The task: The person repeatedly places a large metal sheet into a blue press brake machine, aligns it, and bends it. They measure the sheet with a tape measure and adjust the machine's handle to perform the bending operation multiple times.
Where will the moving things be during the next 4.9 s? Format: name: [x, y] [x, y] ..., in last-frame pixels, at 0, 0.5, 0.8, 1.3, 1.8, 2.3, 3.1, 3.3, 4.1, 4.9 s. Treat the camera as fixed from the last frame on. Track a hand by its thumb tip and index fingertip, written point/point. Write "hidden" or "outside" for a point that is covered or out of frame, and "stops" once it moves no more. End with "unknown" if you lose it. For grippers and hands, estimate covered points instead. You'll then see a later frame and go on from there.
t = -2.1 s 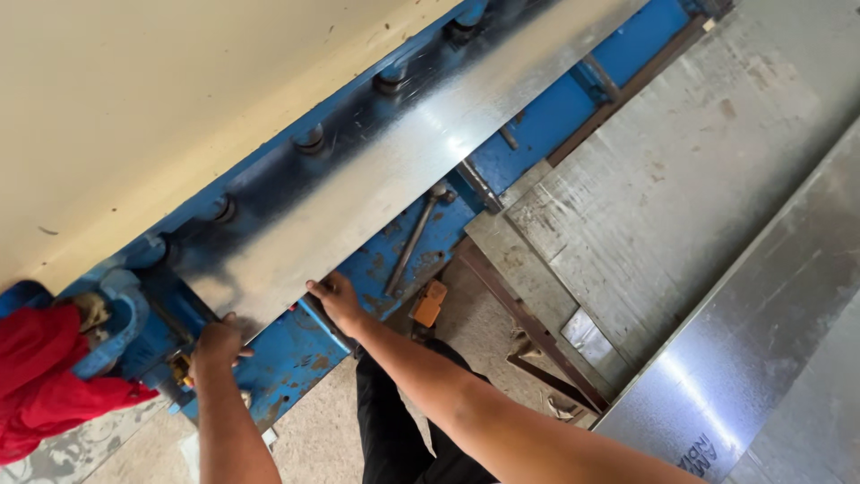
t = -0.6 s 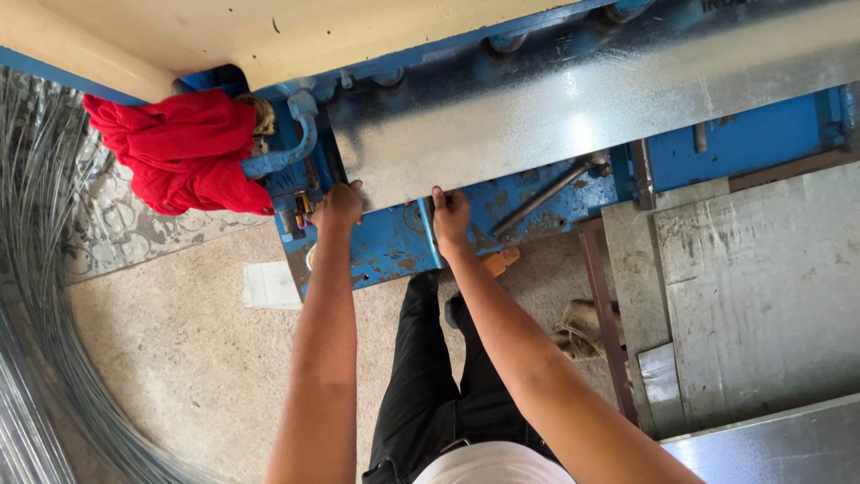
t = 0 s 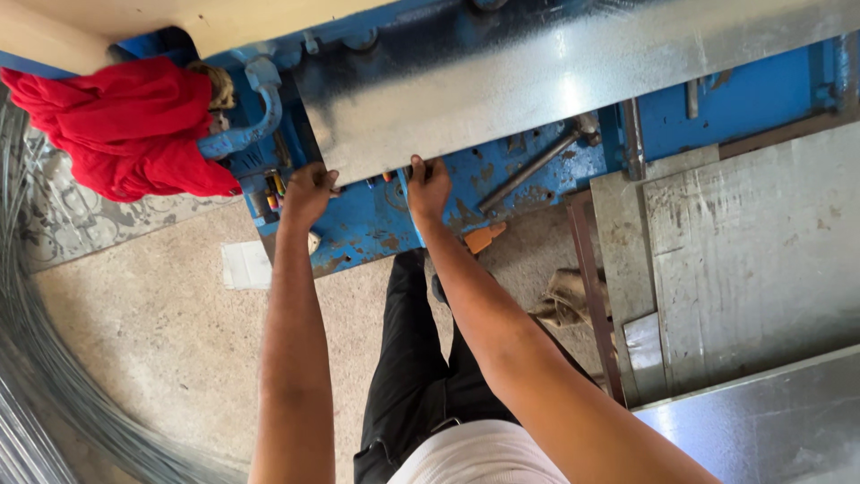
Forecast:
long galvanized metal sheet: [571, 74] [542, 79] [531, 84] [509, 88] [508, 91] [499, 96] [479, 105] [478, 106] [451, 113] [448, 107]
left hand: [335, 171]/[332, 173] [332, 163]/[332, 168] [331, 161]/[333, 166] [332, 162]/[334, 171] [329, 161]/[331, 169] stops

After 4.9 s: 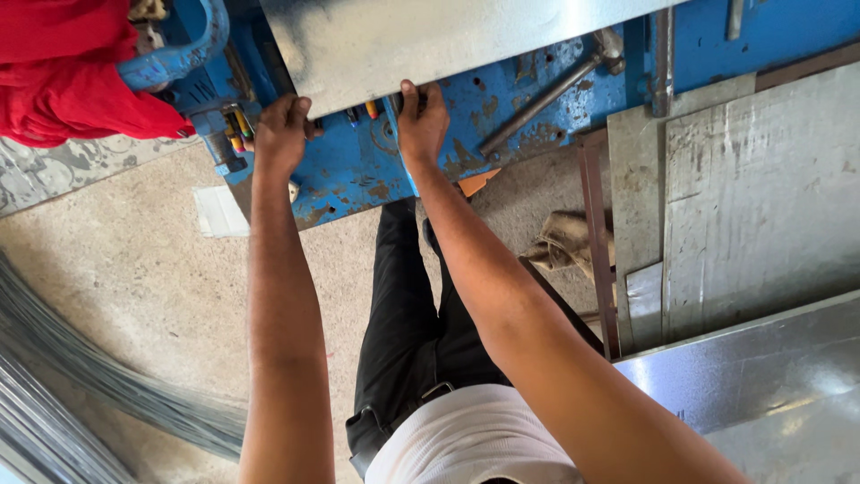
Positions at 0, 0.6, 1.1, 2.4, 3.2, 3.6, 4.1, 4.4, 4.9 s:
long galvanized metal sheet: [457, 32] [467, 24] [465, 30] [526, 78] [526, 78] [526, 78] [488, 34] [468, 29] [447, 38]
round blue and white tape measure: [293, 191] [293, 191] [293, 191] [294, 199] [446, 278] [508, 305] [468, 217] [457, 185] [454, 178]
left hand: [305, 95]/[313, 111] [305, 96]/[312, 115] [305, 99]/[313, 116] [326, 219]/[302, 189] [440, 282]/[439, 268] [330, 142]/[336, 151] [436, 93]/[425, 55] [434, 93]/[429, 56] [427, 92]/[427, 56]
right hand: [406, 82]/[411, 100] [405, 82]/[409, 101] [405, 83]/[411, 100] [504, 197]/[502, 195] [437, 291]/[434, 256] [492, 285]/[485, 293] [467, 182]/[455, 196] [459, 144]/[447, 161] [457, 138]/[444, 157]

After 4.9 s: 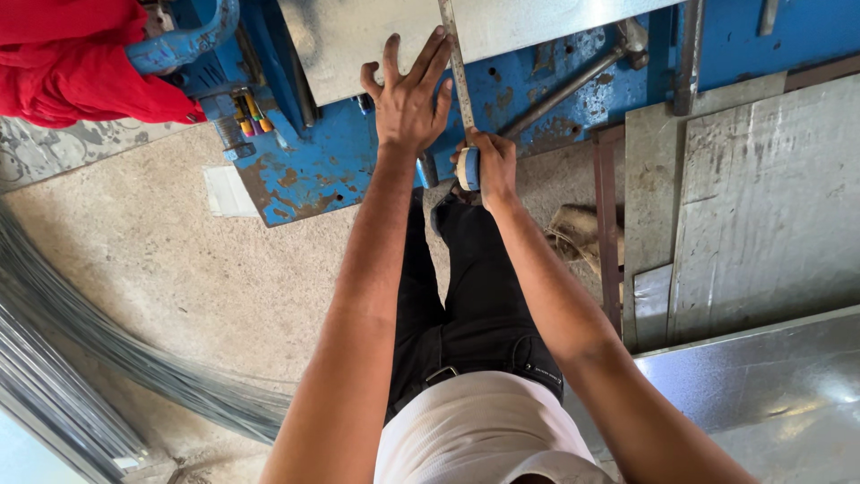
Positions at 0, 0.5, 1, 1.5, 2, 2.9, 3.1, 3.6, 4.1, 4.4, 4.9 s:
long galvanized metal sheet: [477, 24] [462, 36] [466, 38] [425, 49] [422, 54] [466, 44] [466, 44] [466, 44] [502, 13] [507, 12] [512, 19]
round blue and white tape measure: [468, 168] [468, 170] [469, 171] [473, 168] [474, 168] [381, 219] [307, 198] [300, 172] stops
left hand: [445, 77]/[447, 40] [445, 77]/[445, 40] [436, 86]/[447, 39] [435, 87]/[446, 39] [434, 87]/[445, 38] [336, 214]/[332, 189] [305, 197]/[295, 180] [368, 112]/[360, 113] [384, 85]/[387, 112] stops
right hand: [473, 127]/[459, 146] [475, 128]/[459, 148] [475, 130]/[461, 147] [473, 129]/[460, 149] [472, 130]/[459, 150] [367, 209]/[379, 170] [307, 199]/[305, 158] [428, 84]/[428, 90] [408, 76]/[414, 97] [412, 78]/[418, 103] [412, 77]/[417, 106]

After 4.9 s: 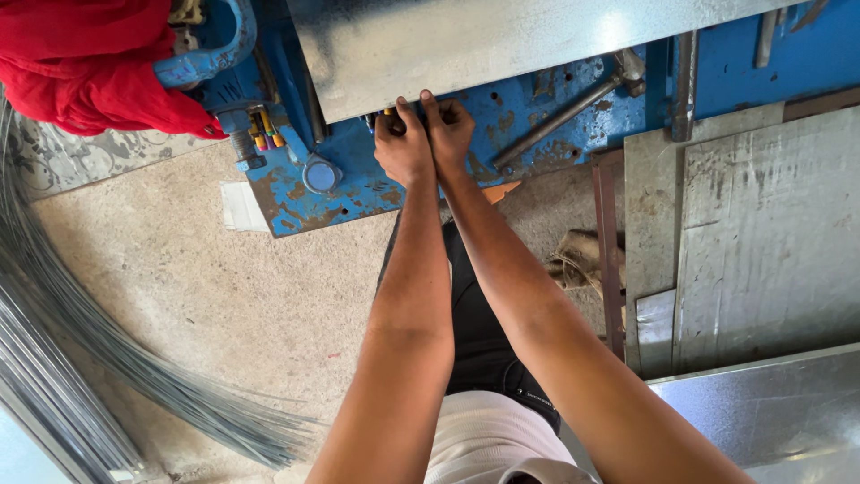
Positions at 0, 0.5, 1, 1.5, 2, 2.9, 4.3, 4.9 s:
long galvanized metal sheet: [524, 34] [525, 34] [529, 30] [528, 21] outside outside hidden hidden
long galvanized metal sheet with logo: [766, 410] [766, 410] [766, 410] [766, 410] [766, 410] [766, 410] [732, 229] [701, 215]
left hand: [401, 98]/[405, 126] [402, 100]/[405, 123] [400, 100]/[403, 122] [402, 98]/[405, 124] [411, 111]/[401, 124] [525, 171]/[515, 178] [520, 259]/[515, 226] [501, 229]/[487, 216]
right hand: [428, 93]/[431, 120] [427, 95]/[431, 119] [427, 96]/[430, 118] [429, 95]/[432, 116] [428, 97]/[435, 111] [620, 218]/[606, 227] unknown

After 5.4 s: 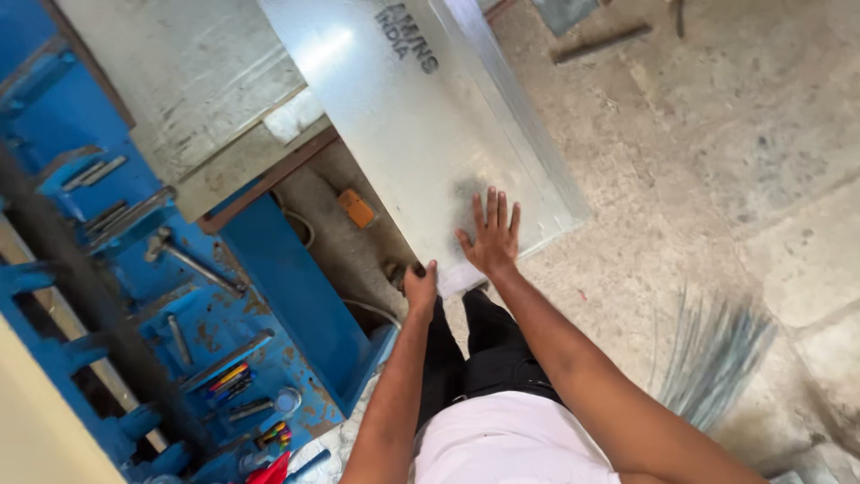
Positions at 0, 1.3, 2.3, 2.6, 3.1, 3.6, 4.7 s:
long galvanized metal sheet with logo: [410, 121] [336, 234] [280, 159] [240, 197] [227, 160] [202, 193] [244, 165]
left hand: [434, 259]/[426, 260] [347, 348]/[340, 349] [264, 360]/[264, 360] [233, 389]/[225, 381] [366, 360]/[362, 357] [351, 393]/[339, 400] [309, 396]/[315, 401]
right hand: [457, 230]/[477, 192] [460, 373]/[464, 363] [425, 347]/[422, 334] [383, 354]/[376, 344] [364, 337]/[374, 329] [398, 290]/[409, 260] [328, 267]/[352, 272]

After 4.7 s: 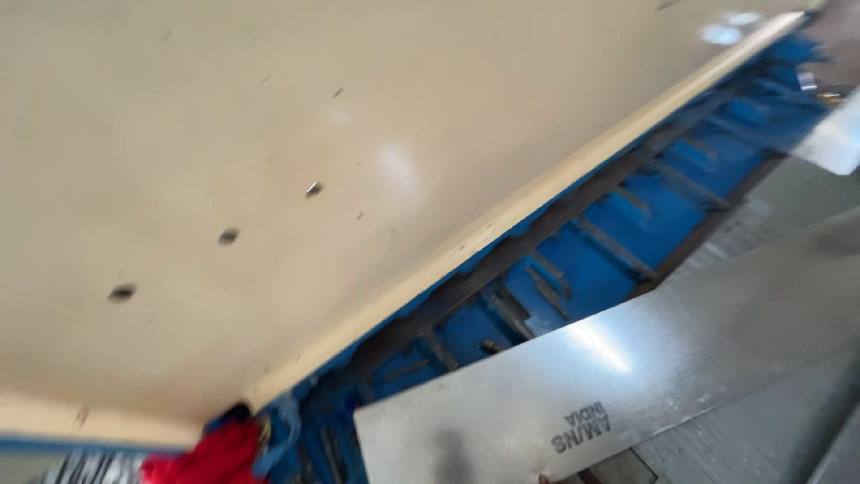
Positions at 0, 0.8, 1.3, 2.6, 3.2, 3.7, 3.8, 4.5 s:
long galvanized metal sheet with logo: [618, 376] [542, 340] [485, 332] [414, 365] [429, 358] [427, 354] [429, 355] [411, 377]
left hand: [392, 456]/[375, 463] [384, 472]/[372, 482] [354, 442]/[342, 447] [333, 402]/[323, 409] [327, 408]/[313, 416] stops
right hand: [531, 437]/[537, 458] [519, 454]/[516, 455] [443, 434]/[446, 448] [395, 390]/[402, 403] [386, 396]/[395, 404] stops

